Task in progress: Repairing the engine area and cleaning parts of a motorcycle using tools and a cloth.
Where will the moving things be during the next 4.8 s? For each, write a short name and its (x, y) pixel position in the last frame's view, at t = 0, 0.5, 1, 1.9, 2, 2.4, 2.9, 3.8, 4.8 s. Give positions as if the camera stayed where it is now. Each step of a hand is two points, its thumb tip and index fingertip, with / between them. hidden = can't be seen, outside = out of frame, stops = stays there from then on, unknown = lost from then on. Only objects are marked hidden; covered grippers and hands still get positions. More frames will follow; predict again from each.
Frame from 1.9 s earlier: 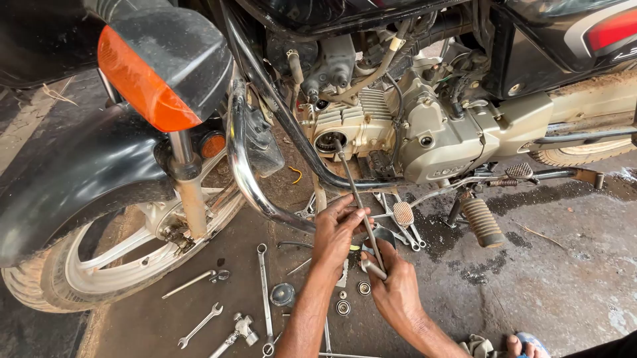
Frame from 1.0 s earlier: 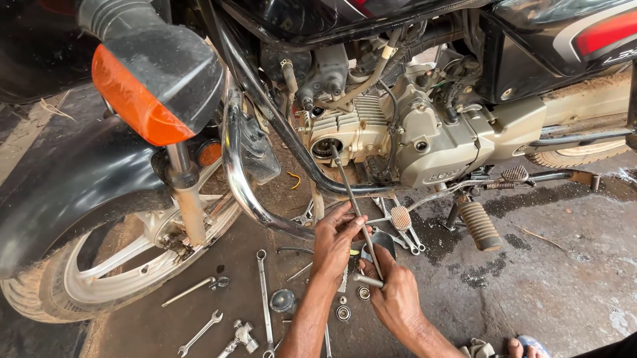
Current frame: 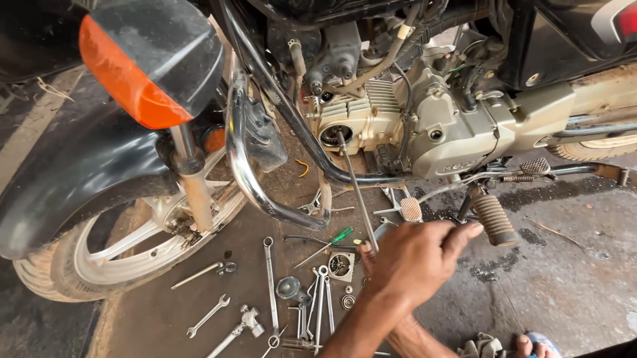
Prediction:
T-handle socket wrench: (361, 202) (366, 200) (372, 206) (355, 207) (357, 207) (352, 198) (356, 198) (351, 203) (350, 210)
left hand: (473, 230)/(448, 261) (502, 234)/(463, 260) (410, 225)/(425, 230) (358, 209)/(354, 200) (354, 209)/(354, 198) (420, 218)/(425, 261) (473, 219)/(453, 253) (343, 256)/(355, 289) (296, 267)/(309, 301)
right hand: (368, 291)/(362, 270) (368, 327)/(364, 305) (388, 258)/(390, 251) (361, 258)/(370, 252) (354, 259)/(363, 251) (365, 267)/(374, 250) (362, 279)/(369, 258) (361, 276)/(373, 254) (385, 273)/(379, 245)

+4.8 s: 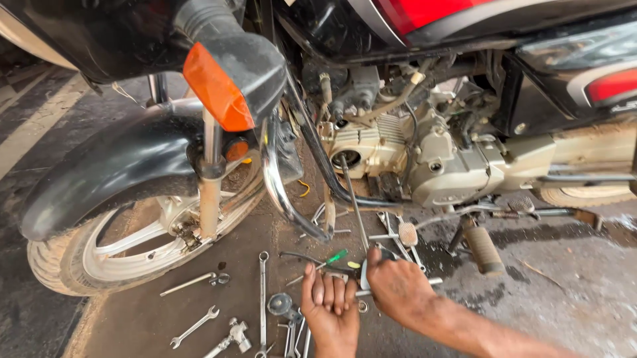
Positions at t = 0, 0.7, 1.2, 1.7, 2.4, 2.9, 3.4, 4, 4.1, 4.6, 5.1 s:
left hand: (306, 267)/(316, 300) (343, 245)/(356, 283) (344, 248)/(354, 283) (342, 247)/(350, 283) (344, 247)/(350, 283) (328, 254)/(342, 285) (324, 253)/(337, 287) (333, 252)/(343, 284) (335, 251)/(344, 284) (346, 255)/(351, 286) (324, 254)/(336, 287)
right hand: (386, 282)/(382, 255) (360, 277)/(368, 261) (372, 287)/(379, 259) (376, 284)/(380, 259) (368, 281)/(369, 260) (375, 283)/(376, 263) (372, 279)/(380, 263) (371, 288)/(376, 268) (368, 285)/(372, 265) (359, 288)/(361, 269) (378, 288)/(378, 266)

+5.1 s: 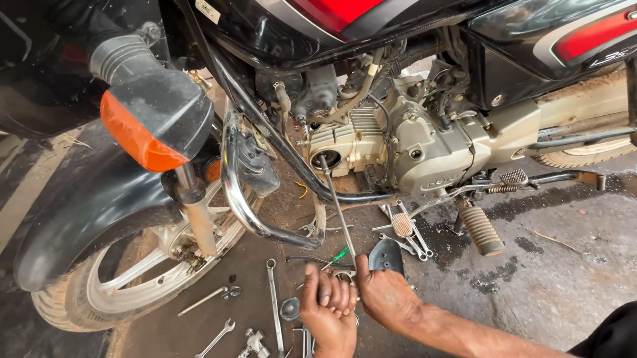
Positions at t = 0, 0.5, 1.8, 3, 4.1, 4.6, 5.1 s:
T-handle socket wrench: (343, 224) (336, 226) (334, 228) (323, 235) (358, 241) (405, 256) (412, 277)
left hand: (305, 268)/(320, 300) (310, 265)/(325, 300) (298, 269)/(314, 301) (305, 265)/(320, 298) (324, 259)/(355, 276) (397, 264)/(404, 275) (411, 264)/(417, 274)
right hand: (371, 291)/(368, 268) (361, 293)/(362, 272) (366, 293)/(363, 269) (366, 294)/(366, 266) (402, 290)/(399, 269) (425, 282)/(432, 286) (431, 295)/(435, 306)

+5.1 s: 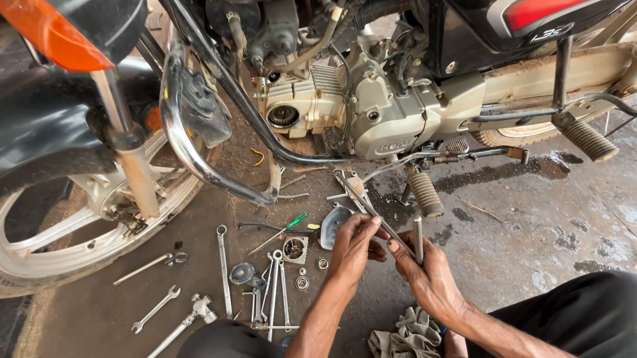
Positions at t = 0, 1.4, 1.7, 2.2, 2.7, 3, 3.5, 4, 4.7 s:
T-handle socket wrench: (378, 218) (251, 260) (240, 276) (218, 276) stops
beige cleaning cloth: (408, 336) (408, 336) (408, 336) (408, 307) (408, 280) (408, 265) (483, 187) (425, 95) (476, 225)
left hand: (375, 217)/(380, 228) (257, 289)/(254, 287) (233, 304)/(230, 307) unknown
right hand: (393, 245)/(395, 256) (384, 271)/(377, 240) (398, 267)/(392, 242) (391, 292)/(378, 273) (407, 269)/(407, 257) (425, 219)/(427, 220) (466, 188)/(432, 187) (392, 145)/(409, 82) (456, 221)/(435, 192)

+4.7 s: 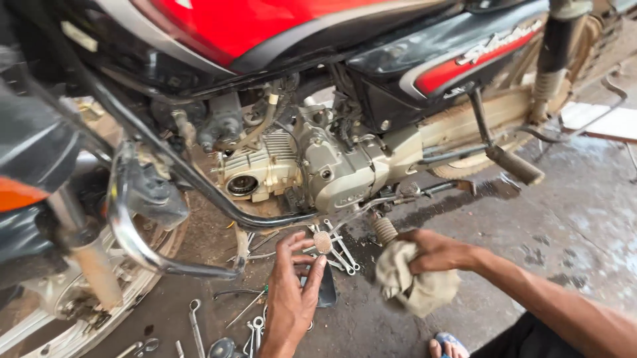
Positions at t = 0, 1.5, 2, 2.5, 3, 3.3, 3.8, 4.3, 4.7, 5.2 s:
beige cleaning cloth: (416, 278) (336, 182) (338, 185) (395, 252) (320, 190) (317, 189) (397, 248) (315, 204) (315, 215) (335, 210)
left hand: (324, 256)/(301, 232) (303, 246)/(280, 225) (299, 246)/(275, 225) (291, 247)/(267, 227) (283, 249)/(259, 228) (275, 252)/(249, 231) (265, 255)/(238, 237) (271, 253)/(244, 235) stops
right hand: (410, 266)/(388, 239) (343, 200)/(342, 161) (352, 200)/(327, 152) (394, 240)/(363, 227) (329, 214)/(305, 187) (333, 204)/(313, 179) (394, 233)/(373, 218) (330, 222)/(320, 210) (339, 221)/(319, 213) (368, 201)/(342, 191)

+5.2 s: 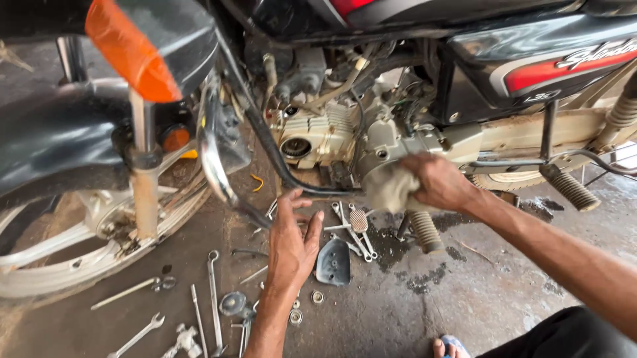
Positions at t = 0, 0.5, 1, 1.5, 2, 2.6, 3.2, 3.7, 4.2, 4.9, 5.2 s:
beige cleaning cloth: (393, 187) (362, 125) (380, 173) (379, 83) (376, 95) (467, 138) (425, 110) (418, 99) (407, 82) (434, 144) (394, 108)
left hand: (320, 214)/(298, 190) (324, 212)/(301, 190) (324, 214)/(302, 192) (331, 216)/(310, 191) (327, 220)/(308, 191) (342, 217)/(325, 188) (345, 214)/(327, 184) (337, 219)/(314, 194) (343, 221)/(325, 192) (352, 218)/(332, 188) (353, 216)/(334, 186)
right hand: (419, 188)/(395, 173) (363, 132)/(374, 100) (395, 183)/(379, 150) (378, 83)/(386, 54) (382, 106)/(388, 64) (475, 136)/(481, 104) (421, 127)/(417, 108) (420, 128)/(434, 95) (421, 108)/(428, 72) (449, 138)/(447, 116) (407, 116)/(408, 77)

